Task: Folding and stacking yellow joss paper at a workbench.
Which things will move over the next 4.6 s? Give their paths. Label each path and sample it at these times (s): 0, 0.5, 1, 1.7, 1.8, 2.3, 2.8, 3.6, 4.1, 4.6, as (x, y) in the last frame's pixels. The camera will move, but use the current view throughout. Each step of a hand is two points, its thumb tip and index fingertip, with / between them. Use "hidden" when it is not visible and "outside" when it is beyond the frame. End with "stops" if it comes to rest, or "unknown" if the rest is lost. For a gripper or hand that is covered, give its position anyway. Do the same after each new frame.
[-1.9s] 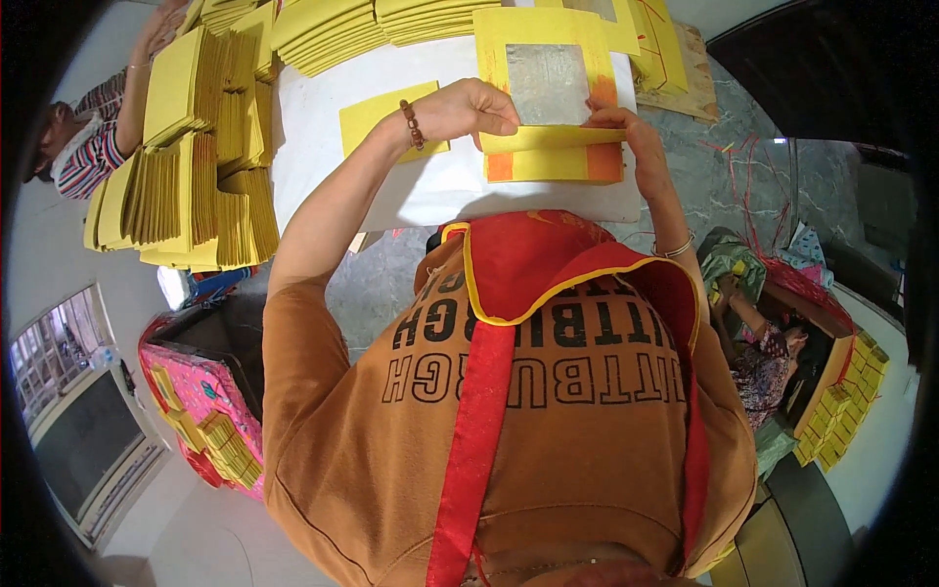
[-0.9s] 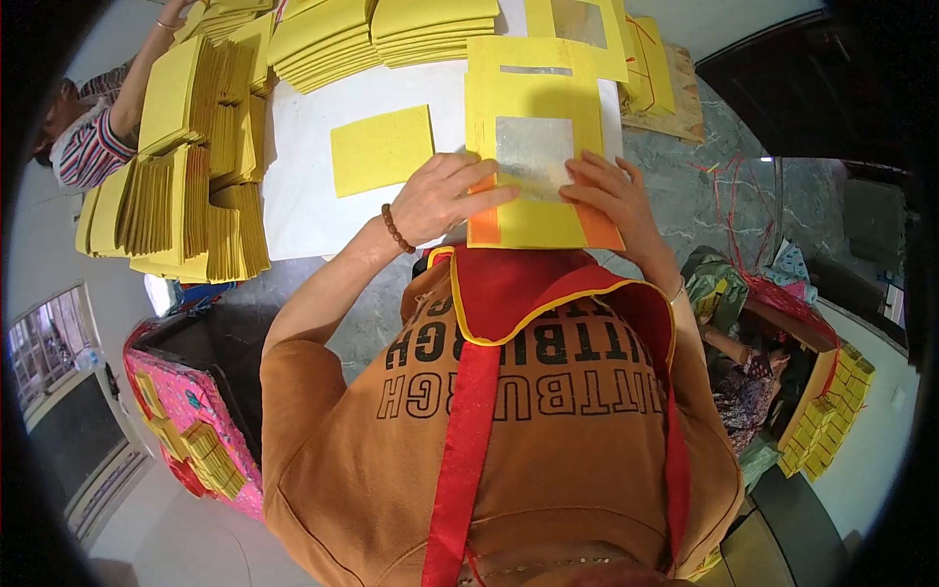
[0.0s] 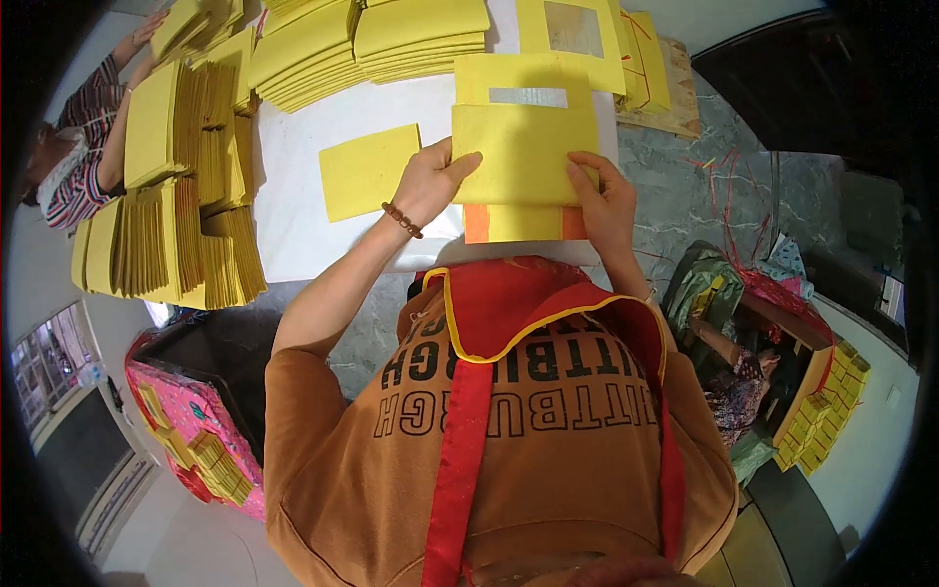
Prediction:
yellow joss paper with silver foil: (524, 156) (525, 154) (528, 149) (526, 154) (526, 154) (486, 148) (366, 172) stops
left hand: (476, 155)/(479, 154) (467, 158)/(455, 175) (467, 138)/(448, 127) (538, 212)/(555, 164) (536, 208)/(557, 166) (472, 176)/(492, 135) (372, 190)/(380, 159) (399, 201)/(406, 178) (502, 239)/(514, 205) (503, 205)/(497, 198)
right hand: (572, 167)/(572, 155) (569, 173)/(574, 168) (571, 170)/(575, 166) (569, 187)/(582, 157) (573, 185)/(582, 156) (607, 178)/(603, 149) (573, 187)/(589, 150) (583, 180)/(587, 151) (567, 181)/(567, 162) (584, 164)/(570, 159)

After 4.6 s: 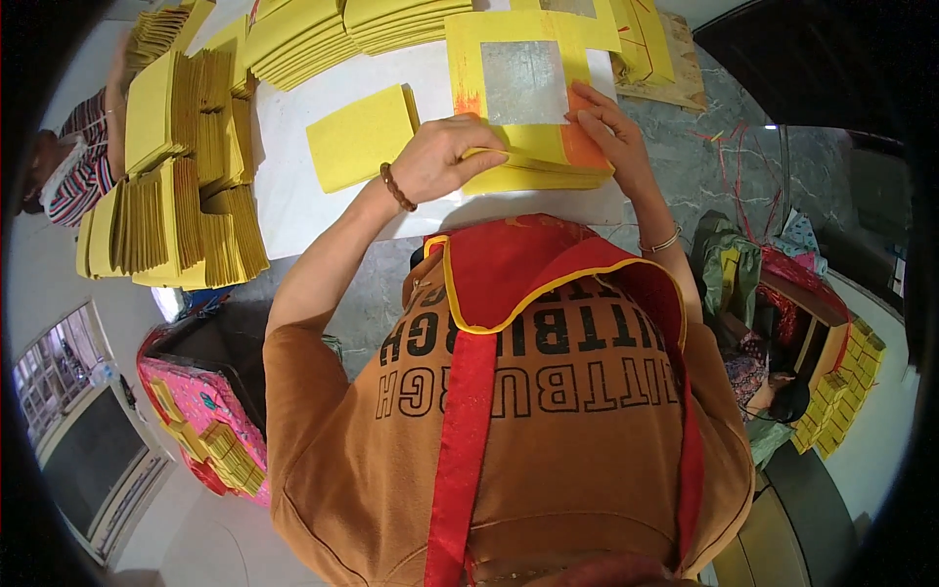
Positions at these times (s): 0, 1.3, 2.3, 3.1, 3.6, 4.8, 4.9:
yellow joss paper with silver foil: (525, 97) (525, 95) (529, 116) (524, 114) (523, 116) (366, 140) (366, 139)
left hand: (500, 157)/(494, 152) (488, 132)/(491, 134) (474, 134)/(465, 139) (473, 115)/(456, 64) (537, 199)/(555, 144) (373, 169)/(378, 135) (375, 168)/(378, 134)
right hand: (582, 117)/(568, 113) (578, 141)/(569, 104) (568, 155)/(563, 135) (574, 132)/(573, 108) (575, 143)/(596, 100) (568, 152)/(591, 108) (569, 152)/(591, 108)

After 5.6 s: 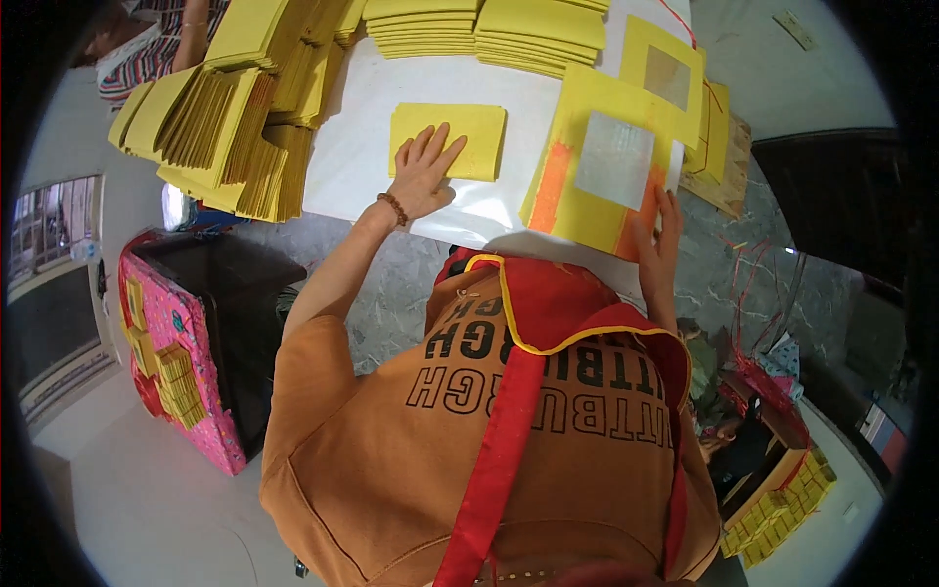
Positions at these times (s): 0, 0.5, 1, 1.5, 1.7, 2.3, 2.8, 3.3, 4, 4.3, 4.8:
yellow joss paper with silver foil: (607, 163) (607, 163) (609, 159) (609, 156) (609, 157) (611, 156) (608, 202) (607, 179) stops
left hand: (442, 187)/(462, 139) (515, 208)/(537, 169) (548, 219)/(561, 207) (554, 185)/(550, 185) (551, 181)/(549, 185) (552, 194)/(563, 176) (540, 200)/(569, 199) (556, 170)/(539, 176) (558, 169)/(545, 124) (584, 181)/(595, 142) (587, 251)/(625, 205)
right hand: (635, 220)/(656, 190) (620, 213)/(623, 193) (668, 190)/(632, 192) (686, 189)/(635, 189) (685, 188)/(637, 179) (635, 206)/(638, 176) (642, 243)/(644, 225) (640, 216)/(662, 187) (631, 209)/(640, 184) (630, 209)/(641, 185) (633, 215)/(658, 192)

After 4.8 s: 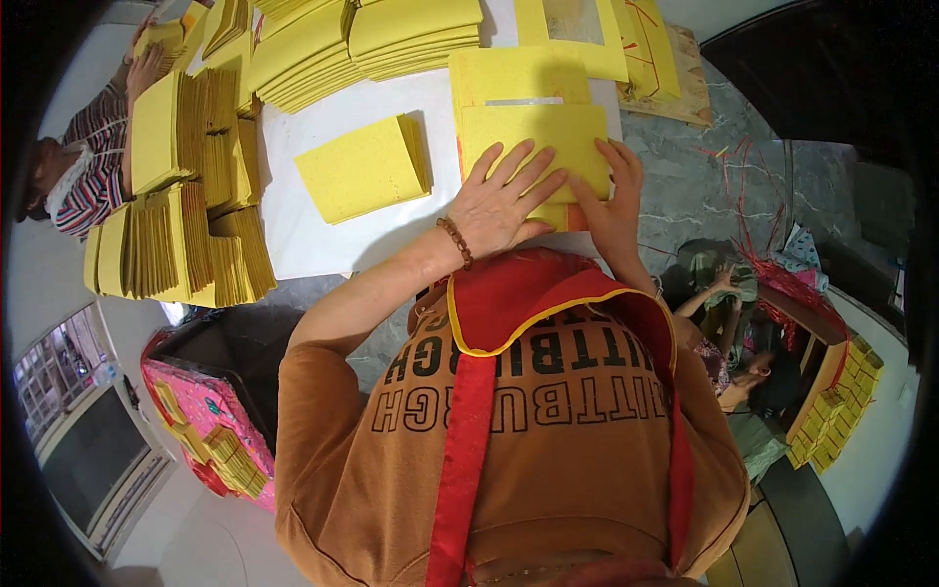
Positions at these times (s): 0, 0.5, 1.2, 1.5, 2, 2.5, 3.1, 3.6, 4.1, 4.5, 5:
yellow joss paper with silver foil: (534, 153) (534, 154) (408, 135) (363, 171) (373, 165) (372, 167) (363, 169) stops
yellow joss paper with silver foil: hidden hidden (533, 141) (533, 141) (533, 141) (533, 141) (530, 136) (532, 136) (533, 127) (530, 125) (525, 177)
left hand: (544, 231)/(564, 172) (538, 213)/(565, 178) (403, 165)/(424, 125) (365, 193)/(377, 160) (379, 193)/(393, 159) (404, 204)/(389, 159) (497, 233)/(509, 190) (493, 183)/(489, 178) (491, 205)/(488, 138) (498, 168)/(480, 103) (491, 226)/(502, 204)
right hand: (579, 178)/(597, 145) (597, 184)/(597, 163) (611, 185)/(648, 140) (588, 178)/(602, 142) (589, 184)/(596, 154) (575, 179)/(580, 152) (563, 179)/(567, 152) (609, 154)/(577, 138) (578, 164)/(579, 137) (576, 179)/(577, 150) (580, 220)/(575, 209)

